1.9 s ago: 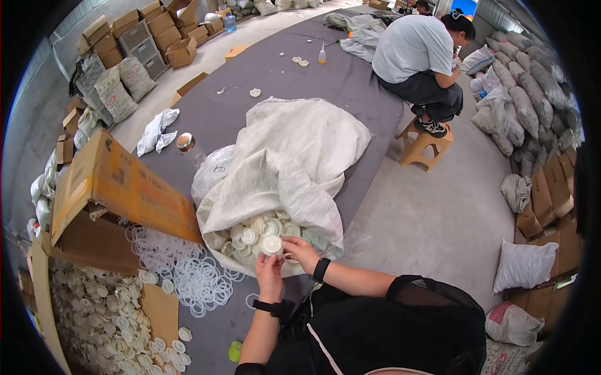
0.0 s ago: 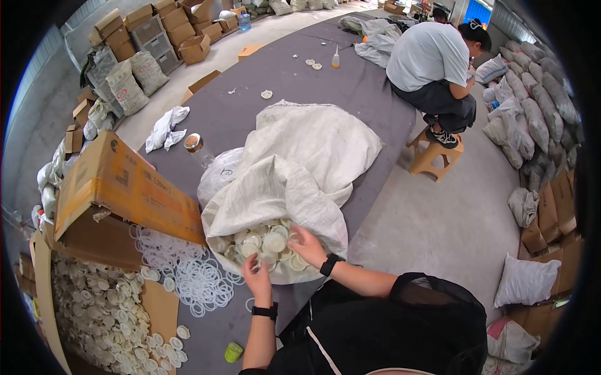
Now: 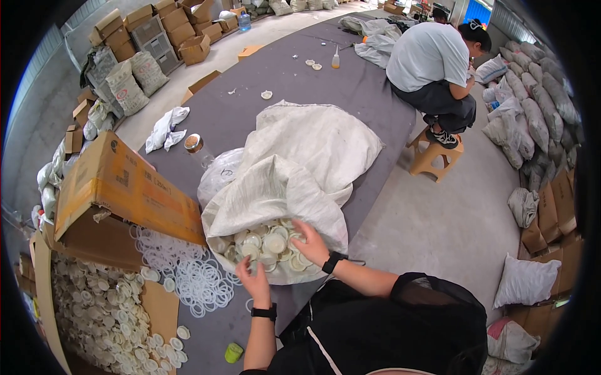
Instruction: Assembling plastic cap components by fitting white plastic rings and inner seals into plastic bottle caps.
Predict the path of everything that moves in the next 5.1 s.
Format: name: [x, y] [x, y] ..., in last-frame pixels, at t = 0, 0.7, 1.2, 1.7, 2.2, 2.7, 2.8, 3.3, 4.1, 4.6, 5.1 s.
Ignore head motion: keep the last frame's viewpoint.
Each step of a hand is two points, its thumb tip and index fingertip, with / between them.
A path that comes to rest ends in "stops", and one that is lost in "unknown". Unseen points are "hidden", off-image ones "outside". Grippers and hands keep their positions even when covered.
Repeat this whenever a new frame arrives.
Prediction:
white woven sack: [286, 187] [284, 180] [286, 193] [277, 221] stops
green cucumber piece: [233, 352] [233, 352] [233, 352] [233, 352] [229, 351] outside outside outside outside outside outside
left hand: [259, 265]/[247, 258] [223, 228]/[230, 215] [222, 256]/[232, 246] [195, 328]/[194, 328] [235, 358]/[224, 347] outside outside unknown
right hand: [290, 242]/[292, 225] [336, 125]/[330, 121] [346, 143]/[339, 138] [287, 234]/[282, 211] [231, 335]/[226, 322] [226, 356]/[224, 346] [224, 360]/[223, 352] [234, 363]/[233, 358] [216, 371]/[215, 364] stops

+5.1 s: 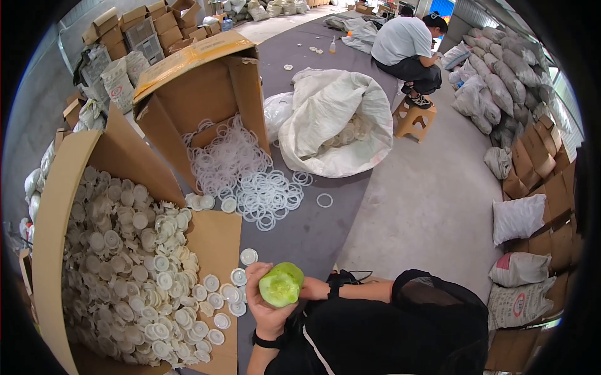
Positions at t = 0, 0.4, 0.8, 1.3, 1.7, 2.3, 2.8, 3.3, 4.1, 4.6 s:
green cucumber piece: [281, 285] [294, 258] [291, 246] [298, 228] [292, 231] stops
cream plastic cap: [249, 257] [249, 257] [249, 257] [249, 257] [249, 257] [302, 268] [324, 253] [314, 238] [289, 252] [295, 261]
translucent plastic ring: hidden hidden hidden hidden hidden hidden hidden [256, 247] [281, 257] [286, 263]
left hand: [295, 302]/[263, 269] [298, 273]/[278, 252] [295, 252]/[283, 243] [300, 237]/[289, 228] [287, 249]/[273, 237] [303, 270]/[292, 256] [264, 235]/[260, 230] [257, 248]/[256, 248] [278, 262]/[276, 261] [277, 263]/[276, 262]
right hand: [290, 293]/[287, 288] [297, 295]/[296, 291] [310, 292]/[308, 290] [325, 278]/[323, 277] [319, 277]/[317, 277] [304, 261]/[299, 262] [326, 245]/[318, 248] [318, 228]/[311, 233] [300, 246]/[291, 247] [299, 246]/[295, 253]

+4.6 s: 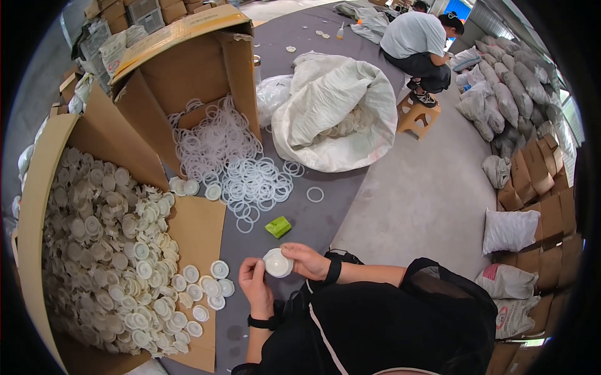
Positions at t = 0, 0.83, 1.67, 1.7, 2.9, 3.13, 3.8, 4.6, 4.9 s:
green cucumber piece: [278, 227] [278, 227] [278, 227] [278, 227] [279, 230] [273, 231] [415, 253] [420, 283] [425, 273]
cream plastic cap: [278, 262] [287, 241] [330, 156] [329, 145] stops
translucent plastic ring: [268, 264] [288, 240] [330, 155] [329, 145] hidden hidden hidden hidden hidden
left hand: [259, 263]/[257, 261] [274, 238]/[274, 233] [274, 232]/[272, 227] [272, 232]/[271, 227] [227, 259]/[235, 262] [229, 261]/[236, 264] [244, 254]/[252, 255] [333, 182]/[336, 192] [312, 197]/[316, 205]
right hand: [283, 248]/[278, 255] [298, 231]/[286, 234] [336, 157]/[332, 157] [339, 152]/[336, 152] [287, 239]/[278, 221] [283, 235]/[271, 226] [435, 224]/[337, 270] [446, 293]/[360, 319] [448, 280]/[369, 302]

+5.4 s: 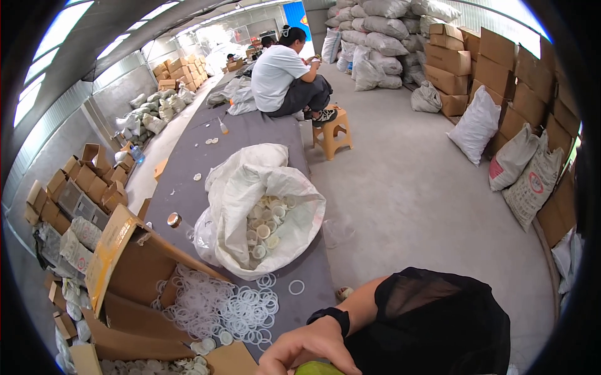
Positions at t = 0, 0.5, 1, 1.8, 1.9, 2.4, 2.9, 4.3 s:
green cucumber piece: [317, 369] [323, 373] [247, 318] [273, 322] [277, 312] [299, 268] [299, 277] [299, 277]
white plastic cap: outside outside outside outside outside outside outside [314, 316]
left hand: [276, 329]/[286, 325] [278, 353]/[287, 349] [283, 366]/[290, 362] [280, 369]/[286, 369] [280, 370]/[285, 370] [281, 365]/[285, 367] outside [259, 337]/[252, 332]
right hand: [368, 374]/outside outside [252, 317]/[247, 316] [279, 323]/[283, 316] [284, 313]/[288, 305] [304, 273]/[312, 262] [315, 261]/[320, 259] [314, 310]/[313, 313]

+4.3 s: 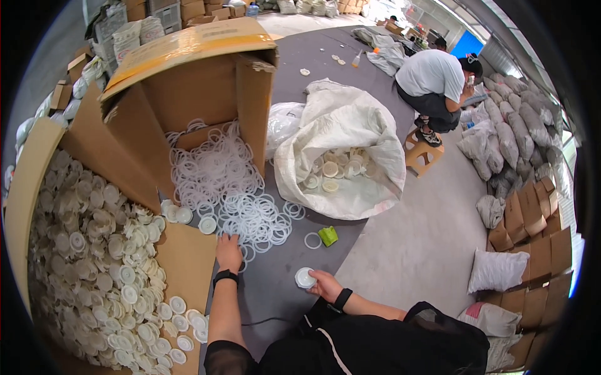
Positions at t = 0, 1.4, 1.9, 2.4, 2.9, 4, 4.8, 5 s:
white plastic cap: [305, 277] [321, 271] [323, 279] [328, 301] outside [278, 290] [274, 302] [275, 302]
translucent plastic ring: hidden [209, 240] hidden hidden hidden [269, 298] [272, 305] [274, 305]
left hand: [236, 249]/[234, 239] [242, 252]/[233, 247] [213, 242]/[210, 242] [228, 291]/[228, 288] [238, 292]/[238, 292] [265, 304]/[263, 305] [260, 311]/[257, 309] [261, 312]/[258, 310]
right hand: [310, 273]/[304, 274] [329, 264]/[322, 266] [331, 272]/[323, 274] outside/[392, 367] outside [297, 282]/[279, 281] [290, 312]/[277, 296] [290, 316]/[278, 296]

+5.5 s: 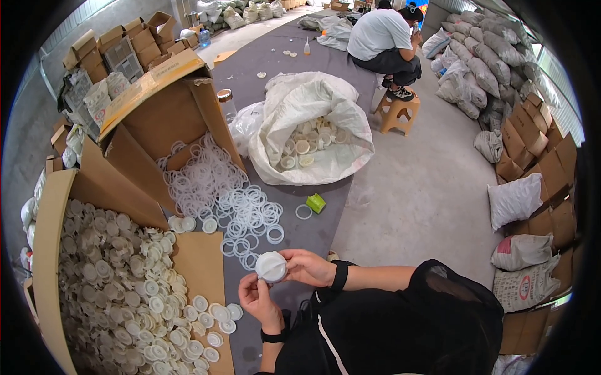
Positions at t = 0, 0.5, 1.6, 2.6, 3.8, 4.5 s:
white plastic cap: [271, 267] [281, 272] [283, 280] hidden hidden hidden
white plastic cap: hidden hidden hidden [235, 310] [281, 287] [280, 290]
cream plastic cap: hidden hidden hidden [216, 310] [258, 273] [258, 273]
white plastic cap: hidden hidden hidden [223, 315] [262, 290] [262, 290]
translucent plastic ring: [270, 268] [280, 273] [283, 280] hidden hidden hidden
left hand: [259, 279]/[254, 278] [264, 282]/[263, 283] [270, 287]/[266, 287] [231, 317]/[215, 316] [255, 294]/[257, 290] [254, 303]/[254, 300]
right hand: [286, 264]/[270, 260] [287, 261]/[277, 265] [288, 276]/[276, 274] [285, 253]/[279, 259] [306, 189]/[300, 192] [285, 292]/[280, 279]

